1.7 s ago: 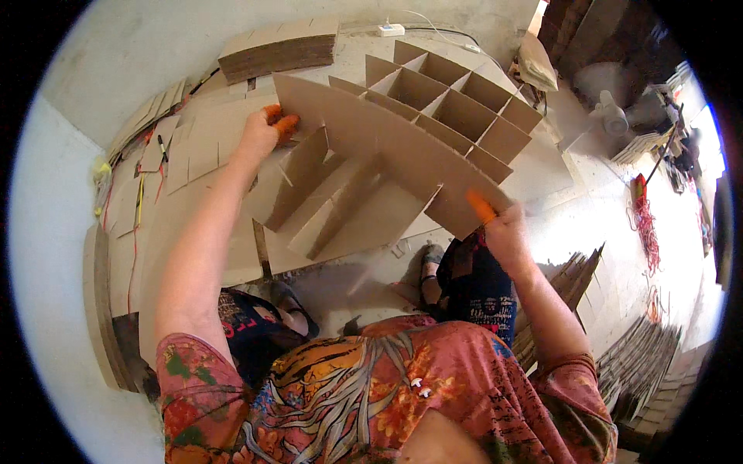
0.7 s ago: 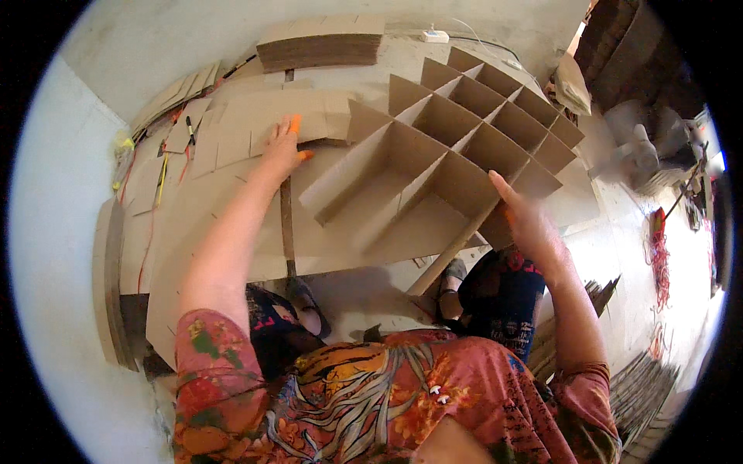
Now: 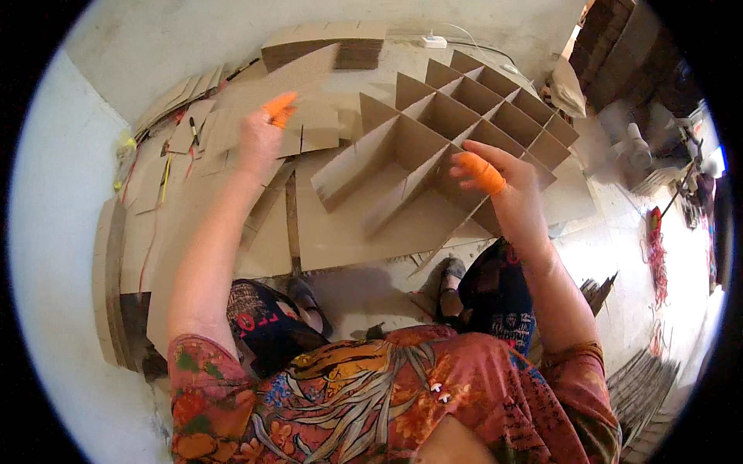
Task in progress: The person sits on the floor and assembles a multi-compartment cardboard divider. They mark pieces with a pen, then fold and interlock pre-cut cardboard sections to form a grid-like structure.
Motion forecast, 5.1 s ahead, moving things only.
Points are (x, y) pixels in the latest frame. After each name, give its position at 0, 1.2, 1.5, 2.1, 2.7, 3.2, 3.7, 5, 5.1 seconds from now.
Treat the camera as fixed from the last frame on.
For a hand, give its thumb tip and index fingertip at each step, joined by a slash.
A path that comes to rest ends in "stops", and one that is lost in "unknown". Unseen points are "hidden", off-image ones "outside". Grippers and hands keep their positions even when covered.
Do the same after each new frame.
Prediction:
cardboard divider grid: (450, 148) (442, 156) (458, 150) (482, 162) (676, 304) (584, 331) stops
short slotted cardboard strip: (279, 99) (407, 204) (410, 209) hidden hidden hidden hidden hidden hidden
short slotted cardboard strip: hidden hidden hidden hidden hidden (281, 125) (311, 147) (360, 174) (360, 175)
left hand: (292, 111)/(293, 100) (311, 178)/(311, 168) (351, 177)/(353, 164) (446, 210)/(461, 198) (366, 243)/(377, 234) (291, 177)/(281, 149) (333, 175)/(342, 160) (373, 258)/(371, 234) (377, 260)/(374, 239)
right hand: (468, 163)/(464, 144) (508, 214)/(528, 174) (419, 221)/(433, 172) (466, 215)/(506, 170) (646, 329)/(670, 311) (537, 381)/(549, 373) (512, 263)/(511, 245) (440, 227)/(437, 224) (436, 227)/(434, 225)

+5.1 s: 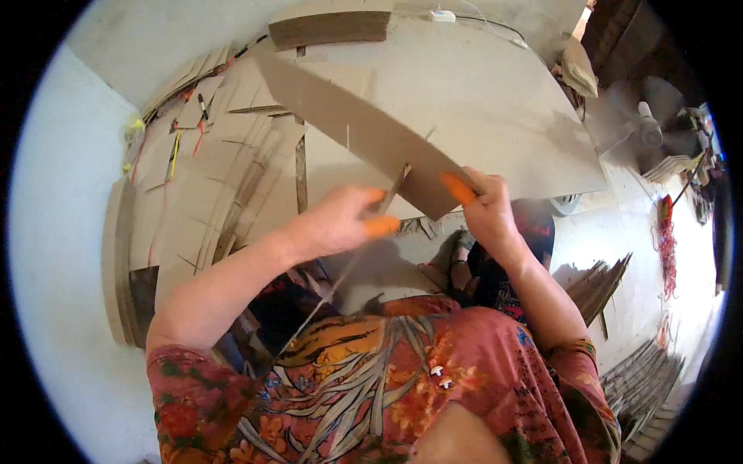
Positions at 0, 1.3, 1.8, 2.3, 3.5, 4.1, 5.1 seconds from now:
short slotted cardboard strip: (371, 130) (354, 147) (388, 161) (395, 164) (461, 111) (494, 81) hidden
long slotted cardboard strip: (354, 255) (350, 285) (366, 285) (369, 282) (425, 231) (435, 199) (461, 217)
long slotted cardboard strip: hidden (232, 219) (345, 250) (339, 249) (399, 196) (427, 165) (442, 176)
long slotted cardboard strip: hidden hidden (217, 181) (217, 192) (367, 158) (422, 139) (373, 160)
short slotted cardboard strip: hidden (298, 87) (298, 87) (298, 87) (298, 87) (294, 65) (511, 81)
left hand: (388, 215)/(385, 196) (253, 158)/(245, 159) (372, 158)/(362, 158) (247, 170)/(237, 170) (338, 114)/(336, 86) (332, 70)/(330, 64) (336, 165)/(334, 155)
right hand: (448, 184)/(446, 182) (435, 184)/(417, 153) (453, 186)/(430, 155) (456, 188)/(432, 159) (516, 131)/(497, 111) (505, 93)/(506, 76) (581, 158)/(577, 148)

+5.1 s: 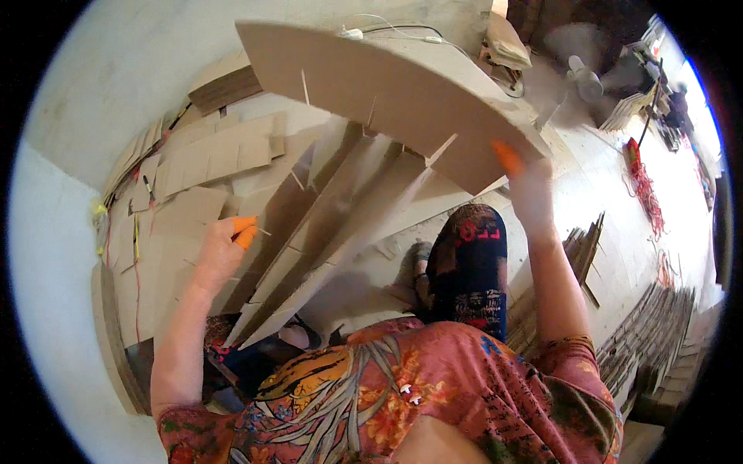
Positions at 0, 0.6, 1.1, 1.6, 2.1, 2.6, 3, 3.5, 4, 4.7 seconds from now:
short slotted cardboard strip: hidden (427, 120) (427, 120) (427, 120) (427, 120) (430, 124) (395, 105) (394, 91) (396, 93) (399, 95)
long slotted cardboard strip: (342, 255) (342, 255) (342, 255) (342, 255) (342, 255) (371, 262) (360, 242) (352, 236) (349, 242) (343, 252)
long slotted cardboard strip: (313, 226) (313, 226) (328, 245) (341, 234) (329, 234) (312, 239) (320, 224) (319, 203) (311, 209) (299, 219)
long slotted cardboard strip: (279, 220) (278, 219) (282, 210) (282, 210) (282, 210) (280, 208) (270, 204) (271, 181) (271, 190) (271, 201)
short slotted cardboard strip: (389, 99) (389, 138) (383, 136) (390, 136) (398, 148) (390, 146) (369, 141) (371, 127) stops
short slotted cardboard strip: (215, 157) (215, 157) (215, 157) (215, 157) (215, 157) (215, 157) (208, 157) (203, 161) (298, 116) (347, 141)
left hand: (254, 230)/(253, 220) (257, 228)/(253, 215) (355, 175)/(345, 153) (373, 171)/(356, 151) (361, 178)/(350, 175) (306, 154)/(298, 149) (262, 155)/(249, 146) (236, 156)/(234, 155) (330, 169)/(336, 139) (272, 117)/(272, 113)
right hand: (493, 151)/(487, 141) (476, 187)/(471, 178) (465, 183)/(460, 171) (464, 193)/(461, 177) (477, 196)/(458, 161) (481, 193)/(456, 157) (455, 164)/(425, 136) (443, 144)/(430, 118) (405, 119)/(403, 107) (437, 187)/(436, 179)

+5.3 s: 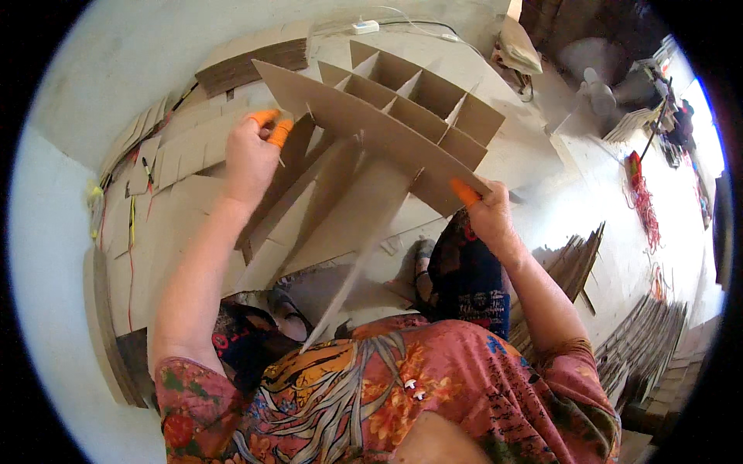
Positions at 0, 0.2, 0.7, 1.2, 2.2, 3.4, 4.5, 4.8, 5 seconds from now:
short slotted cardboard strip: (427, 88) (427, 88) (427, 88) (427, 88) (427, 88) (432, 67) (445, 69) stops
long slotted cardboard strip: (366, 255) (363, 250) (363, 251) (363, 251) (363, 251) (399, 186) (382, 197) stops
long slotted cardboard strip: (313, 209) (318, 211) (328, 217) (315, 214) (322, 216) (353, 159) (327, 179) stops
long slotted cardboard strip: (279, 180) (283, 161) (283, 161) (283, 161) (279, 191) (293, 147) (277, 154) stops
short slotted cardboard strip: (401, 110) (401, 110) (401, 110) (401, 110) (401, 110) (414, 88) (423, 91) stops
short slotted cardboard strip: (369, 130) (368, 141) (371, 137) (362, 139) (362, 142) (389, 116) stops
short slotted cardboard strip: (203, 151) (203, 151) (203, 151) (203, 151) (203, 151) (201, 144) (350, 120) (351, 136) (337, 135)
left hand: (293, 128)/(281, 119) (376, 200)/(359, 190) (344, 181)/(331, 164) (321, 178)/(318, 172) (296, 151)/(289, 129) (227, 142)/(225, 140) (277, 103)/(277, 101) (274, 116)/(269, 106) (289, 138)/(290, 125)
right hand: (457, 186)/(453, 179) (450, 197)/(446, 193) (445, 180)/(438, 129) (450, 170)/(423, 133) (454, 182)/(425, 142) (450, 132)/(443, 97) (457, 172)/(456, 163) (443, 185)/(448, 157) (442, 184)/(429, 143)

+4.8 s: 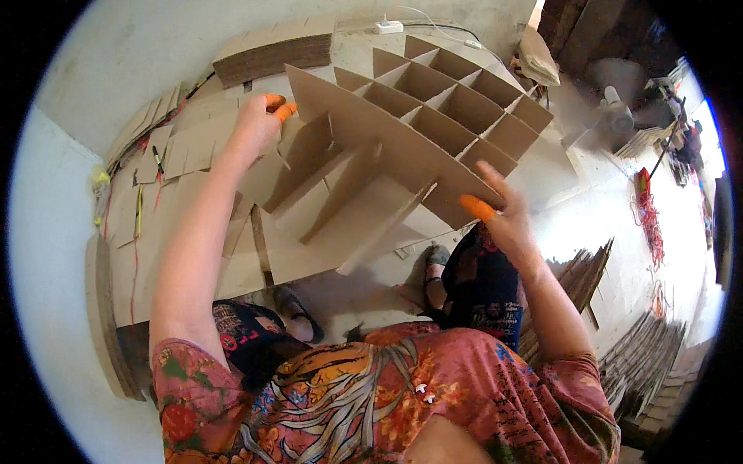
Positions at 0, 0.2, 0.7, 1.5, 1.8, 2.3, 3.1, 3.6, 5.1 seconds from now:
long slotted cardboard strip: (412, 209) (412, 209) (432, 192) hidden hidden (444, 189) hidden hidden hidden
long slotted cardboard strip: (354, 180) (354, 180) (378, 160) hidden hidden (394, 139) hidden hidden hidden
long slotted cardboard strip: (304, 151) (304, 156) (315, 143) hidden hidden (337, 123) hidden hidden hidden
short slotted cardboard strip: (209, 139) (209, 139) (212, 148) (280, 116) (331, 132) (354, 195) hidden hidden hidden
cardboard divider grid: hidden hidden hidden hidden hidden (388, 163) (469, 212) (669, 258) (537, 401)
short slotted cardboard strip: hidden hidden hidden hidden hidden (231, 137) (231, 137) (231, 137) (336, 159)
left hand: (294, 112)/(288, 101) (309, 136)/(311, 123) (255, 154)/(248, 132) (304, 156)/(317, 128) (272, 115)/(255, 91) (276, 154)/(278, 151) (407, 226)/(420, 208) (267, 159)/(262, 137) (213, 232)/(209, 233)
right hand: (468, 195)/(475, 168) (469, 196)/(460, 153) (479, 186)/(455, 151) (418, 146)/(406, 127) (490, 170)/(479, 150) (440, 242)/(437, 228) (467, 209)/(461, 185) (632, 313)/(651, 293) (417, 252)/(412, 244)

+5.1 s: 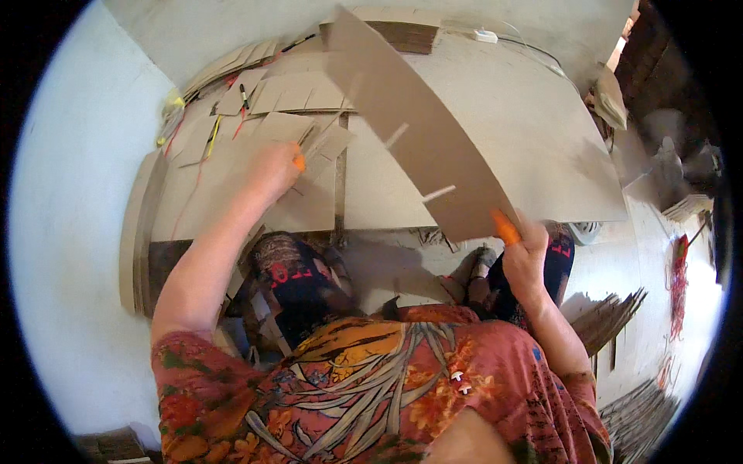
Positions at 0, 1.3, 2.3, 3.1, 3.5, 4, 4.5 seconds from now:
short slotted cardboard strip: (420, 139) (409, 152) (439, 174) (431, 167) (499, 137) (516, 123) hidden
long slotted cardboard strip: (273, 203) (386, 277) (401, 281) (407, 282) (438, 246) (453, 219) (437, 221)
long slotted cardboard strip: hidden (264, 211) (366, 250) (374, 243) (419, 202) (450, 187) (418, 209)
long slotted cardboard strip: hidden hidden (249, 195) (320, 220) (400, 172) (438, 159) (400, 204)
short slotted cardboard strip: (302, 93) (302, 93) (302, 93) (302, 93) (302, 93) (325, 89) (499, 81)
left hand: (300, 163)/(294, 164) (281, 162)/(279, 160) (287, 183)/(270, 175) (390, 142)/(372, 149) (360, 115)/(354, 99) (353, 108)/(353, 101) (475, 135)/(486, 110)
right hand: (497, 217)/(493, 210) (474, 190)/(462, 172) (485, 196)/(464, 159) (500, 198)/(479, 162) (541, 148)/(522, 118) (546, 122)/(536, 100) (549, 122)/(538, 103)

